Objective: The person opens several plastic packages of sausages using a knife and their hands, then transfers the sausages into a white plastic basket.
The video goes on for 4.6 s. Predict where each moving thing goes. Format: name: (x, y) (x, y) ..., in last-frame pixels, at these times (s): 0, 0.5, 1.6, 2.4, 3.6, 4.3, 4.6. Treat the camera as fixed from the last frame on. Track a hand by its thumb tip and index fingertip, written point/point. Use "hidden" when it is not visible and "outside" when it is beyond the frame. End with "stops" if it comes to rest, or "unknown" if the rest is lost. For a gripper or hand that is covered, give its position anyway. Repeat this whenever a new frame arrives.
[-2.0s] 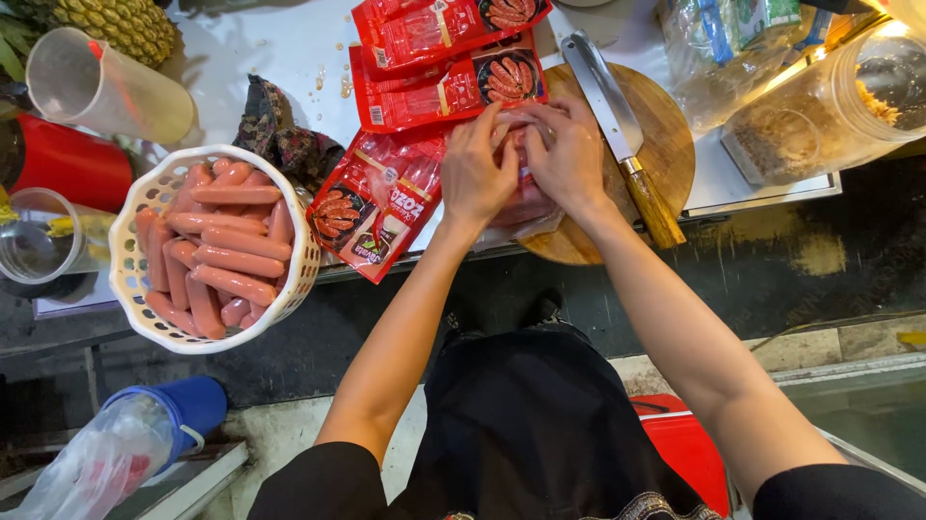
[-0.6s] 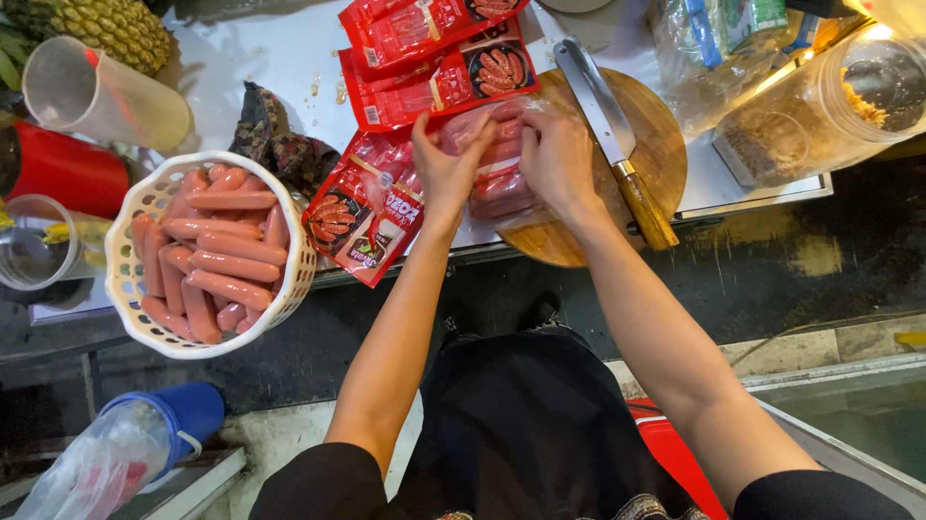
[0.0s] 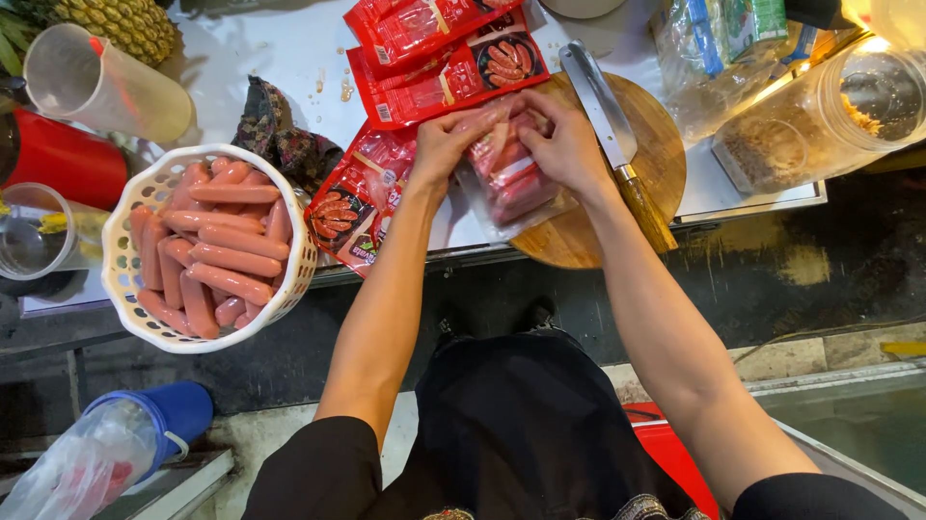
clear plastic sausage package: (509, 166) (478, 151) (400, 158) (402, 165) (371, 136) (378, 130) (358, 131)
bunch of pink sausages: (514, 173) (498, 165) hidden (428, 165) (417, 123) (407, 128) (410, 134)
single dark pink sausage: hidden (480, 103) (153, 234) stops
small white paper label: hidden hidden hidden hidden hidden (393, 120) (393, 140)
left hand: (488, 118)/(489, 110) (434, 91)/(448, 98) (398, 157)/(373, 150) (388, 95)/(365, 67) (317, 105)/(337, 144) (327, 92)/(357, 109) (313, 83)/(330, 120)
right hand: (520, 131)/(524, 95) (466, 127)/(463, 78) (223, 163)/(213, 154) (440, 188)/(414, 138) (408, 156)/(421, 106) (394, 127)/(405, 118) (407, 132)/(415, 119)

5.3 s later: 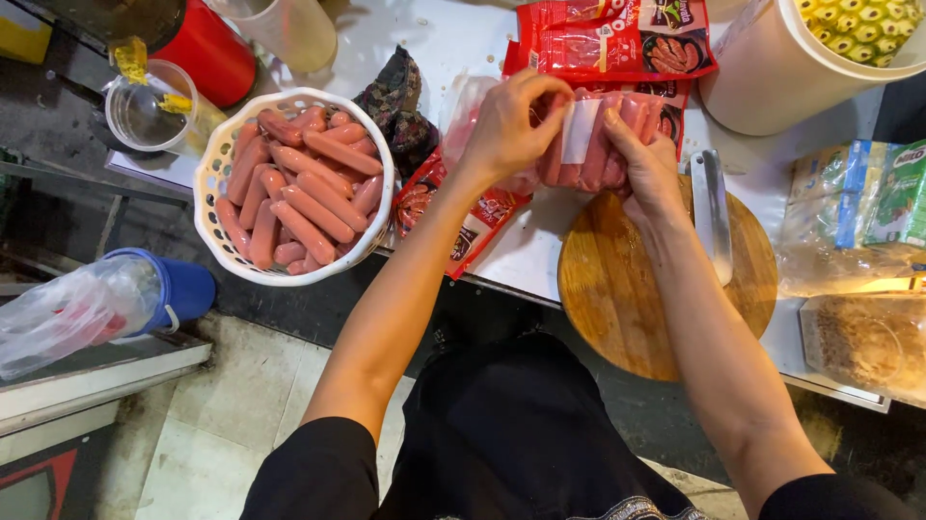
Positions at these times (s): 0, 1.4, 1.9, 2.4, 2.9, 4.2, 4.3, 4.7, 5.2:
white plastic basket: (294, 186) (294, 186) (294, 186) (294, 186) (294, 186) (326, 210) (332, 212) (338, 207) (344, 203)
bunch of pink sausages: (596, 140) (583, 145) (582, 145) (576, 146) (576, 146) (333, 214) (293, 224) stops
single dark pink sausage: (281, 127) (281, 127) (281, 127) (281, 127) (281, 127) (302, 152) (305, 150) (316, 145) (329, 139)
small white paper label: (579, 131) (551, 143) (551, 143) (545, 145) (545, 151) hidden hidden hidden hidden
left hand: (566, 105)/(564, 94) (544, 142)/(543, 112) (544, 137)/(545, 114) (541, 139)/(538, 114) (539, 142)/(536, 128) (213, 213)/(208, 200) (217, 223)/(215, 210) (261, 216)/(229, 207) (221, 229)/(257, 206)
right hand: (614, 117)/(609, 116) (570, 133)/(584, 124) (566, 134)/(583, 121) (559, 136)/(579, 128) (558, 138)/(577, 135) (317, 188)/(328, 126) (263, 205)/(263, 144) (301, 160)/(302, 139) (419, 177)/(425, 170)

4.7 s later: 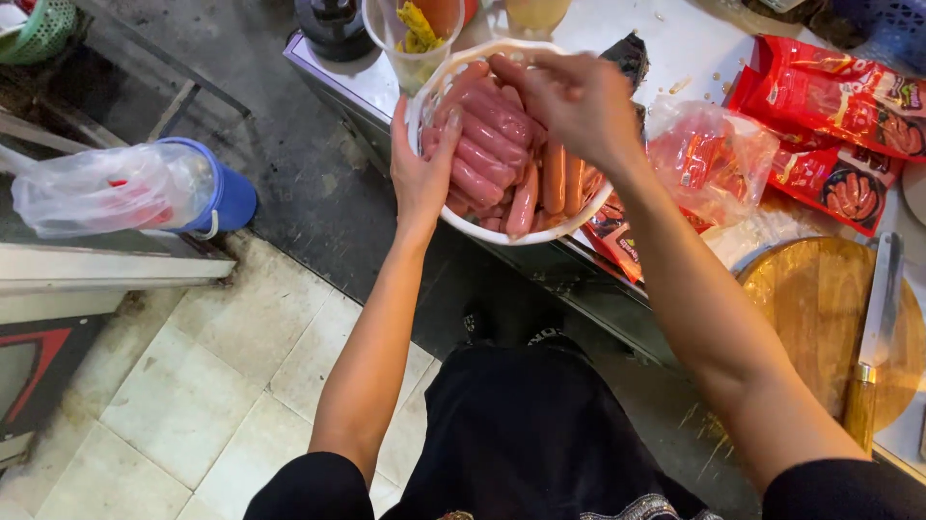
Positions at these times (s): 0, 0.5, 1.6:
white plastic basket: (512, 143) (511, 140) (461, 195)
bunch of pink sausages: (482, 142) (471, 142) (438, 219)
single dark pink sausage: (525, 69) (528, 68) (441, 119)
left hand: (456, 121)/(406, 97) (405, 118)/(429, 108) (390, 232)/(382, 209)
right hand: (533, 78)/(534, 56) (616, 143)/(613, 139) (538, 136)/(539, 148)

